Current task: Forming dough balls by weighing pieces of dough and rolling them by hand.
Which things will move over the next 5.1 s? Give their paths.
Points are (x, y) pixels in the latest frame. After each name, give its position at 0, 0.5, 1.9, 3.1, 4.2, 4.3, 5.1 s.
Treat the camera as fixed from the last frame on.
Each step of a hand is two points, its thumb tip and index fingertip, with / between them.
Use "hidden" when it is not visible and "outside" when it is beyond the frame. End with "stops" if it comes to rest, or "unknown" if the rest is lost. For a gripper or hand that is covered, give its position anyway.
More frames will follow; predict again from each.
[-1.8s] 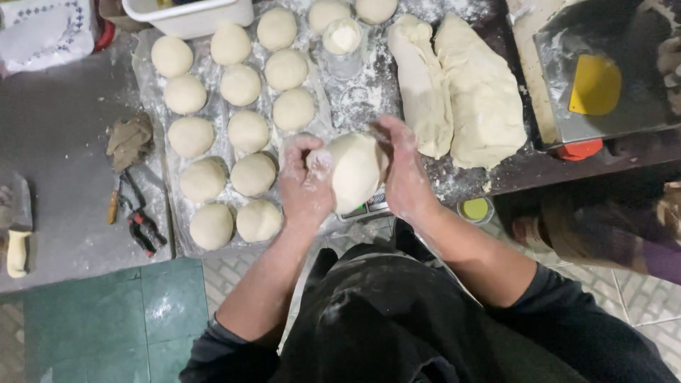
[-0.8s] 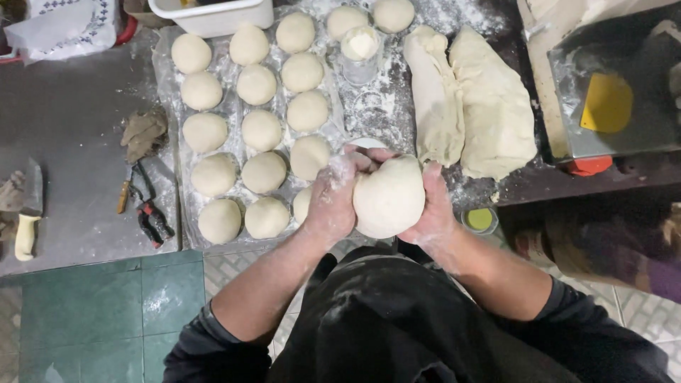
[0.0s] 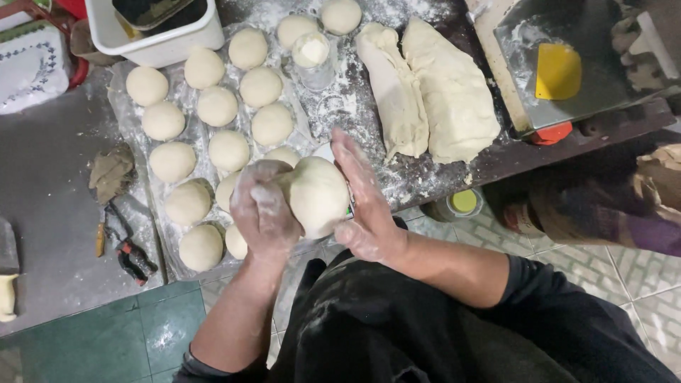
smooth dough ball: (318, 196) (348, 197) (375, 74) (354, 51) hidden hidden hidden
narrow strip of dough: (394, 93) (394, 93) (394, 93) (394, 93) (381, 119) (379, 116) (378, 146)
left hand: (293, 207)/(293, 168) (306, 174)/(317, 160) (369, 87)/(343, 67) (311, 116)/(289, 108) (378, 136)/(376, 131) (378, 116)/(368, 107) (389, 130)/(389, 122)
right hand: (335, 224)/(339, 144) (361, 210)/(344, 142) (392, 51)/(363, 56) (345, 47)/(350, 36) (398, 142)/(382, 108) (380, 129)/(380, 93) (388, 166)/(383, 142)

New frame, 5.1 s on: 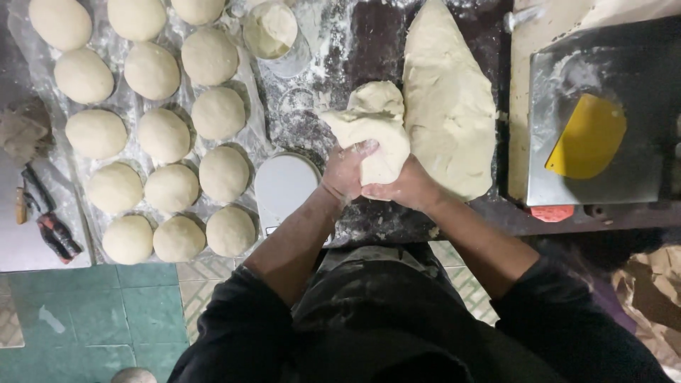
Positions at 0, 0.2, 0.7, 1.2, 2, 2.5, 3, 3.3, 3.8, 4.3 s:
flour-dusted dough ball: hidden hidden hidden (282, 239) (269, 173) (266, 170) (265, 178) (265, 178) (275, 164) (261, 171)
narrow strip of dough: (372, 130) (376, 137) (363, 143) (350, 145) stops
left hand: (377, 150)/(382, 132) (373, 150)/(379, 133) (336, 253)/(336, 173) (294, 282)/(268, 203) (254, 181)/(238, 158) (289, 203)/(287, 186) (345, 190)/(344, 180) (324, 226)/(334, 224) (272, 176)/(259, 155) (243, 190)/(232, 161)
right hand: (366, 191)/(369, 153) (364, 180)/(365, 149) (436, 179)/(384, 135) (301, 214)/(273, 204) (385, 208)/(397, 190) (348, 220)/(356, 176) (357, 208)/(357, 177) (363, 204)/(350, 180) (358, 215)/(348, 179) (390, 224)/(397, 201)

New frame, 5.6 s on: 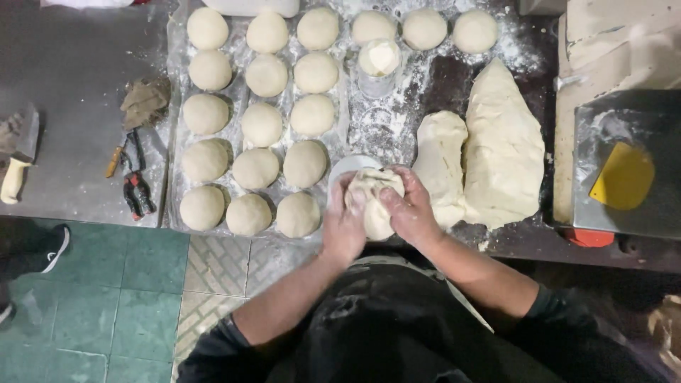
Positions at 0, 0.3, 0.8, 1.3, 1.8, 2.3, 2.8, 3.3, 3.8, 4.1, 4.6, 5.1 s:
flour-dusted dough ball: (375, 200) (422, 206) (451, 262) (551, 309) (622, 335) outside (672, 361) outside (597, 355) (630, 322) (517, 205) (498, 113)
left hand: (362, 186)/(353, 167) (383, 206)/(392, 180) (433, 274)/(443, 223) (539, 344)/(534, 276) outside/(611, 322) outside outside/(662, 326) outside/(635, 328) (544, 329)/(552, 274) (575, 314)/(571, 235) (449, 111)/(449, 100) (388, 87)/(382, 90)
right hand: (383, 187)/(381, 166) (449, 183)/(433, 168) (497, 223)/(475, 196) (610, 287)/(547, 233) outside/(593, 253) outside/(572, 260) (665, 294)/(557, 237) outside/(586, 262) (613, 317)/(534, 266) (673, 271)/(581, 211) (565, 198)/(500, 186) (516, 122)/(489, 124)

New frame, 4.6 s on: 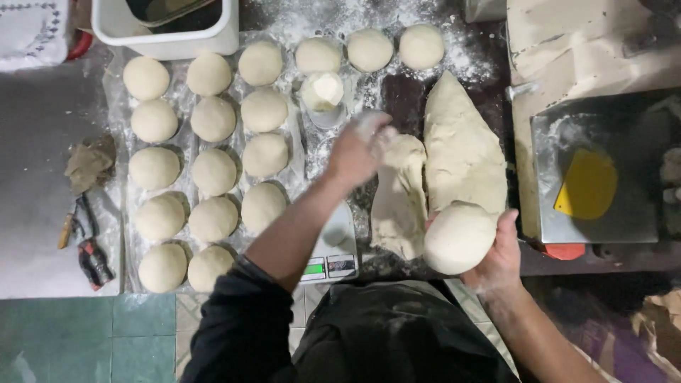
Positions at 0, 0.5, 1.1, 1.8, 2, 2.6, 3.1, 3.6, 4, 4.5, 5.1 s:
flour-dusted dough ball: (460, 238) (426, 129) (401, 97) (462, 47) (462, 45) (454, 67) (454, 67) (454, 67) (454, 67) (454, 67) hidden
soft dough ball: hidden hidden hidden hidden hidden hidden hidden hidden hidden (392, 202) (308, 220)
narrow strip of dough: (399, 196) (399, 196) (399, 196) (399, 196) (399, 196) (399, 196) (396, 204) (381, 195) (391, 198) (317, 234) (317, 234)
left hand: (386, 133)/(386, 119) (333, 104)/(328, 107) (377, 120)/(361, 127) (461, 87)/(448, 93) (454, 80)/(445, 85) (379, 187)/(357, 156) (395, 215)/(391, 185) (375, 185)/(380, 170) (391, 186)/(390, 172) (382, 232)/(372, 177) (307, 228)/(294, 218)
right hand: (516, 212)/(451, 205) (456, 135)/(435, 133) (442, 90)/(415, 94) (485, 179)/(496, 163) (483, 177)/(494, 162) (472, 179)/(482, 167) (386, 200)/(383, 164) (369, 229)/(382, 187) (378, 203)/(374, 181) (427, 187)/(390, 179) (403, 231)/(402, 215)

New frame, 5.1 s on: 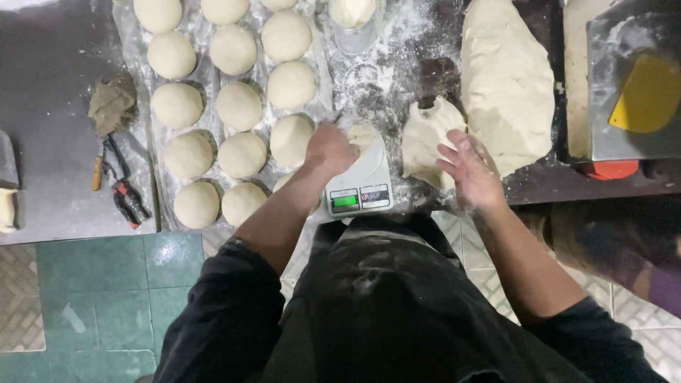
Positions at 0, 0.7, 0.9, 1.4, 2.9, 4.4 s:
soft dough ball: (358, 140) (342, 148) (342, 148) (338, 149) (326, 130) (348, 128)
left hand: (355, 150)/(340, 142) (323, 156)/(314, 139) (321, 162)/(312, 142) (332, 165)/(326, 161) (386, 147)/(385, 113) (330, 119)/(339, 114)
right hand: (467, 141)/(458, 132) (508, 179)/(505, 176) (489, 169)/(488, 164) (349, 180)/(348, 139) (380, 130)/(371, 114) (403, 155)/(417, 122)

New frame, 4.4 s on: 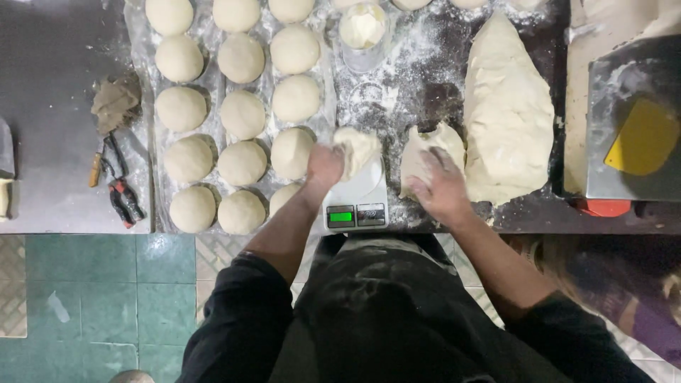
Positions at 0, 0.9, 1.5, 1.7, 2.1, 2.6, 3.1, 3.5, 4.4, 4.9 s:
soft dough ball: (356, 151) (424, 184) (554, 231) (545, 283) (584, 279) (589, 274) (651, 313) outside (612, 318) (571, 284)
left hand: (340, 141)/(348, 136) (427, 219)/(396, 145) (556, 283)/(524, 204) (512, 206)/(509, 189) (580, 297)/(521, 208) (560, 278)/(545, 208) (569, 248)/(565, 218) outside (611, 310)/(569, 246) (567, 262)/(546, 225)
right hand: (408, 182)/(424, 151) (484, 124)/(471, 116) (633, 191)/(589, 154) (678, 271)/(627, 197) outside/(583, 232) outside/(616, 228) outside outside outside/(627, 241) (646, 276)/(570, 213)

